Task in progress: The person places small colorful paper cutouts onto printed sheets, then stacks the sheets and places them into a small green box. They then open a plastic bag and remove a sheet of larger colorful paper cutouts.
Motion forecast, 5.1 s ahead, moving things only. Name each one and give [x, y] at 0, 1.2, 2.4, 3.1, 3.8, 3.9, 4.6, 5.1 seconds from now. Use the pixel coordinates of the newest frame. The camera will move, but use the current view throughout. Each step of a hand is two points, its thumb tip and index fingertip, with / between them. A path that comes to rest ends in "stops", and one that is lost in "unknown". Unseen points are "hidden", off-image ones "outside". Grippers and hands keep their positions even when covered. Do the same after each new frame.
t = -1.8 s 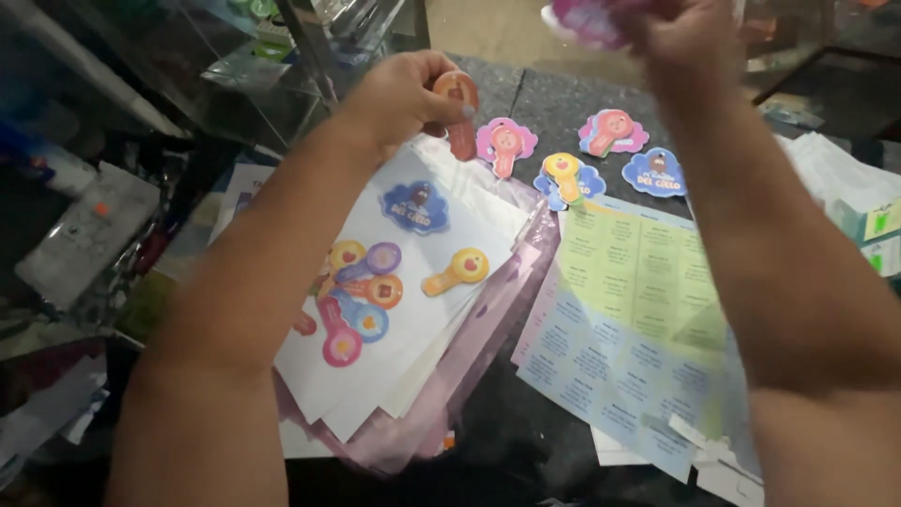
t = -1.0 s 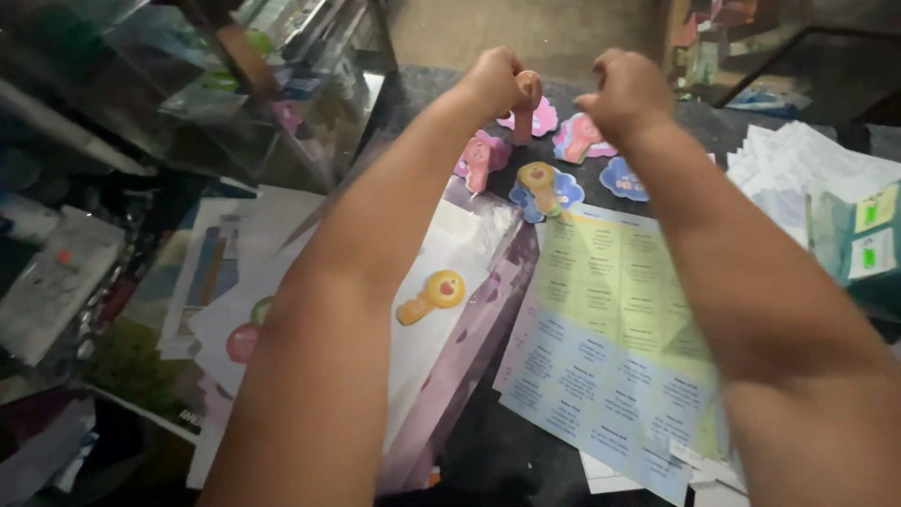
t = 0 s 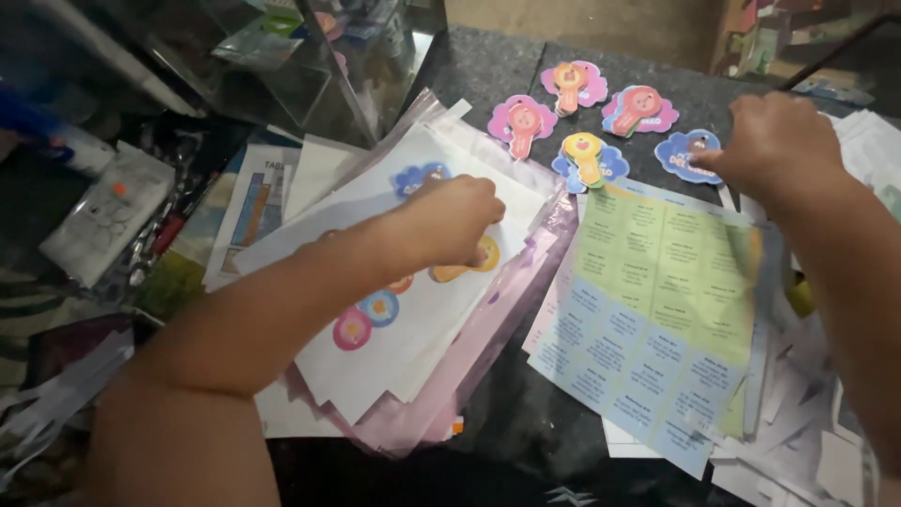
yellow paper key cutout: [472, 259] [499, 255] [503, 270] [726, 152] stops
stack of green and blue printed sheets: [648, 317] [648, 317] [648, 317] [648, 317] [648, 317] [648, 317] [731, 348] [706, 364]
left hand: [474, 249]/[476, 230] [498, 268]/[489, 247] [484, 286]/[484, 236] [461, 334]/[466, 297] [520, 389]/[527, 349] [533, 379]/[538, 332] [604, 357]/[626, 346] [605, 336]/[589, 319]
right hand: [687, 158]/[741, 127] [510, 246]/[514, 269] [507, 272]/[510, 281] [733, 142]/[775, 164] [691, 219]/[706, 201] [674, 305]/[691, 269] [641, 436]/[676, 346] [625, 455]/[640, 367]

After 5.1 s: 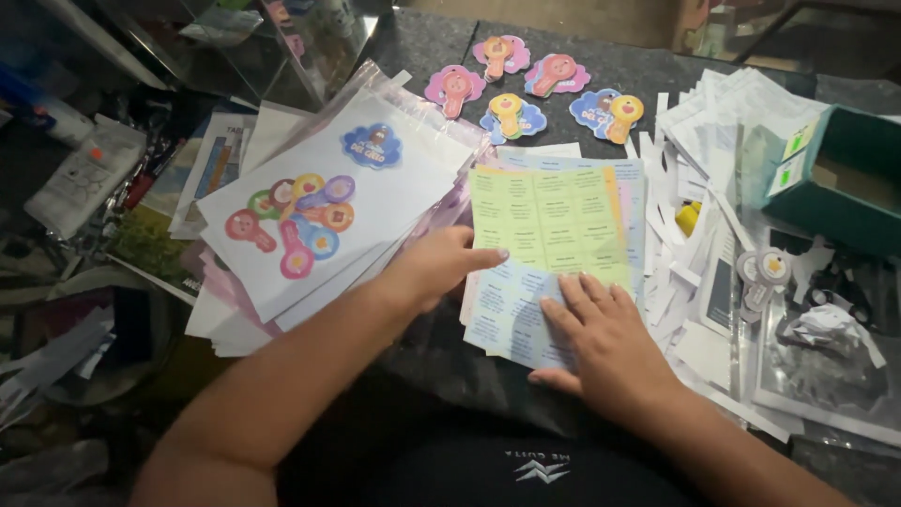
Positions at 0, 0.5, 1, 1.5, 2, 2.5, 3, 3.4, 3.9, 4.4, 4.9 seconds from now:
stack of green and blue printed sheets: [552, 258] [590, 230] [623, 226] [612, 211] [598, 218] [598, 226] [604, 219] [616, 233] [594, 231] [593, 216] [619, 217]
blue printed sheet: hidden hidden hidden hidden hidden hidden [602, 196] [546, 197] [608, 186] [598, 194] [586, 203]
left hand: [499, 261]/[494, 255] [494, 245]/[509, 219] [505, 252]/[502, 187] [505, 250]/[488, 189] [504, 250]/[504, 195] [502, 254]/[508, 213] [512, 240]/[513, 195] [518, 260]/[502, 199] [525, 253]/[505, 186] [519, 243]/[518, 224] [480, 229]/[493, 218]
right hand: [531, 377]/[545, 300] [669, 236]/[722, 194] [705, 230]/[700, 203] [706, 231]/[695, 220] [679, 252]/[697, 242] [678, 245]/[747, 193] [663, 276]/[660, 279] [658, 255]/[684, 231] [620, 285]/[638, 274] [681, 225]/[670, 211] [642, 249]/[663, 212]

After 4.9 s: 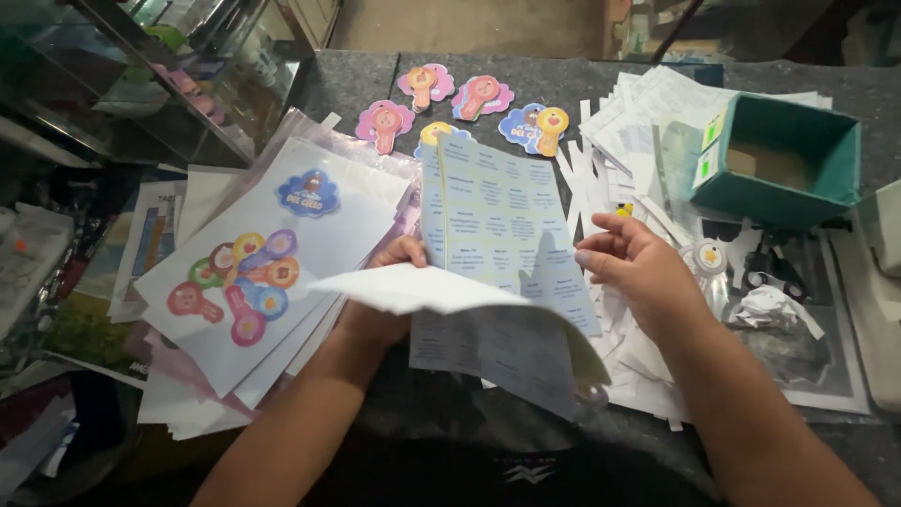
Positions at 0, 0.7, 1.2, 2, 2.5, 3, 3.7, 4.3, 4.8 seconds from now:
stack of green and blue printed sheets: [493, 286] [446, 317] [429, 314] [441, 289] [496, 269] [516, 286] [496, 234] [484, 214] [467, 210]
blue printed sheet: [510, 232] [661, 195] [564, 230] [728, 158] [604, 255] [590, 217] hidden hidden hidden
yellow-orange printed sheet: hidden [494, 239] [458, 237] [603, 115] [601, 151] hidden hidden hidden hidden
gray paper key cutout with star: hidden hidden hidden hidden [595, 344] hidden hidden hidden [556, 301]
left hand: [409, 276]/[424, 260] [402, 279]/[424, 257] [397, 307]/[412, 289] [425, 273]/[436, 253] [439, 268]/[445, 247] [463, 282]/[457, 247] [450, 253]/[436, 217] [432, 246]/[429, 209] [427, 250]/[431, 221]
right hand: [579, 262]/[595, 220] [696, 207]/[707, 217] [622, 222]/[617, 224] [815, 197]/[838, 173] [651, 233]/[660, 206] [592, 249]/[587, 223] [584, 274]/[568, 231] [588, 312]/[575, 226] [580, 313]/[565, 269]

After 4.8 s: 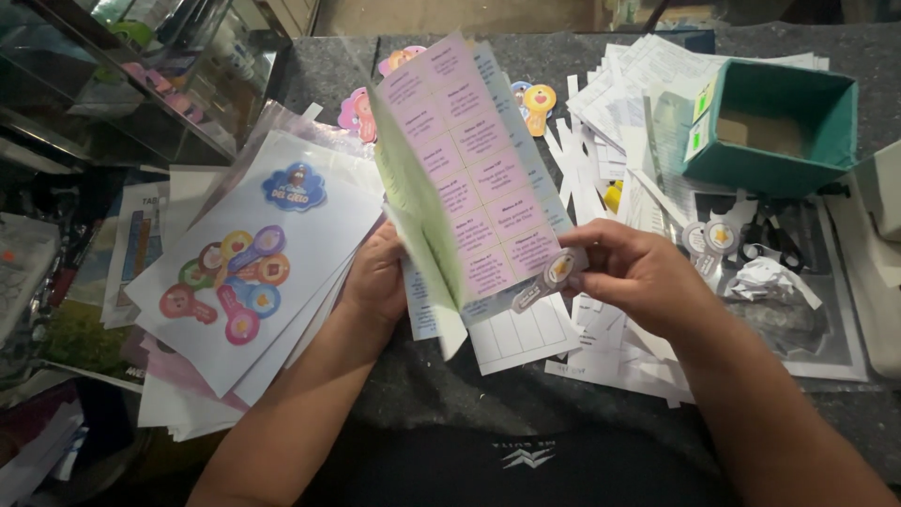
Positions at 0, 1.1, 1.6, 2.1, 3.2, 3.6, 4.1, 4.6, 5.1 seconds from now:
stack of green and blue printed sheets: [458, 190] [445, 213] [462, 220] [468, 193] [500, 176] [434, 125] [415, 161] [407, 161] [356, 141]
gray paper key cutout with star: [550, 277] [713, 215] [716, 277] stops
small green box: [773, 125] [773, 125] [773, 125] [773, 125] [773, 125] [773, 125] [724, 139] [736, 174] [798, 184]
left hand: [418, 233]/[421, 203] [424, 238]/[416, 201] [420, 228]/[411, 209] [417, 230]/[402, 183] [464, 215]/[447, 194] [400, 200]/[398, 207] [397, 234]/[378, 192] [385, 231]/[380, 195] [333, 215]/[328, 173]
right hand: [576, 289]/[559, 244] [734, 216]/[737, 209] [789, 192]/[801, 167] [660, 233]/[655, 199] [526, 194]/[542, 164] [691, 173]/[713, 118] [744, 241]/[713, 223] [748, 263]/[736, 229] [835, 256]/[814, 224]

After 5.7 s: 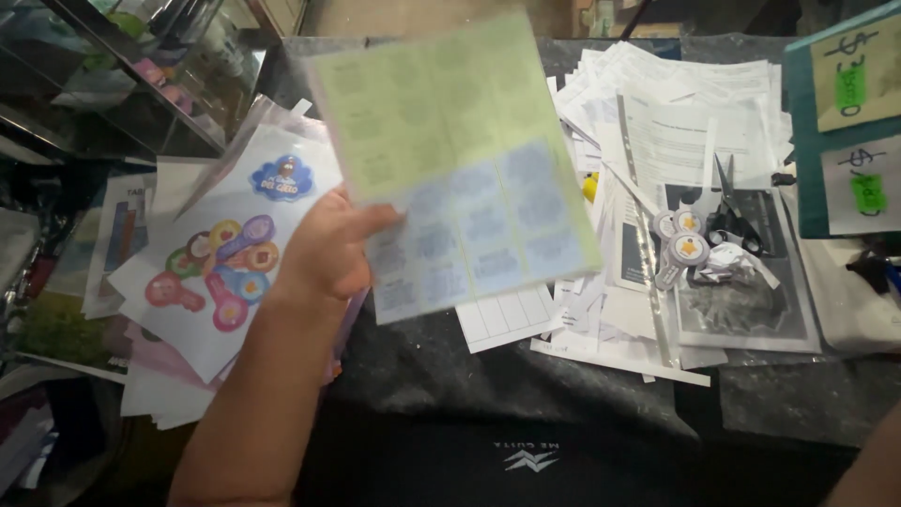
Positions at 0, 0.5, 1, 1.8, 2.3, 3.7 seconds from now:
stack of green and blue printed sheets: [453, 169] [494, 253] [464, 251] stops
small green box: [777, 134] [793, 110] [542, 196] [495, 212] stops
white sheets printed with colorful keys: [237, 249] [237, 249] [237, 249] [237, 249] [256, 241] [296, 234]
left hand: [410, 216]/[405, 179] [451, 255]/[450, 232] [435, 289]/[419, 237] [110, 264]/[127, 252] [158, 273]/[149, 263] [219, 297]/[209, 281]

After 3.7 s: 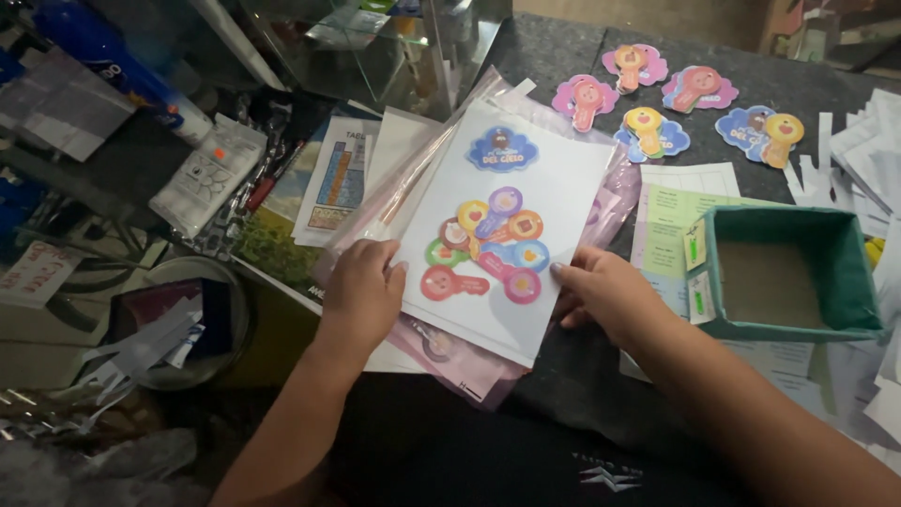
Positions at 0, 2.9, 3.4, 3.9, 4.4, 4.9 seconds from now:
white sheets printed with colorful keys: [493, 225] outside stops
clear plastic bag with white title sheet: hidden [437, 183] [466, 207] [449, 240] [455, 244] [452, 249]
left hand: [404, 266]/[395, 247] [403, 253]/[411, 250] [455, 309]/[454, 295] [362, 316]/[356, 293] [347, 274]/[328, 253] [346, 282]/[347, 268]

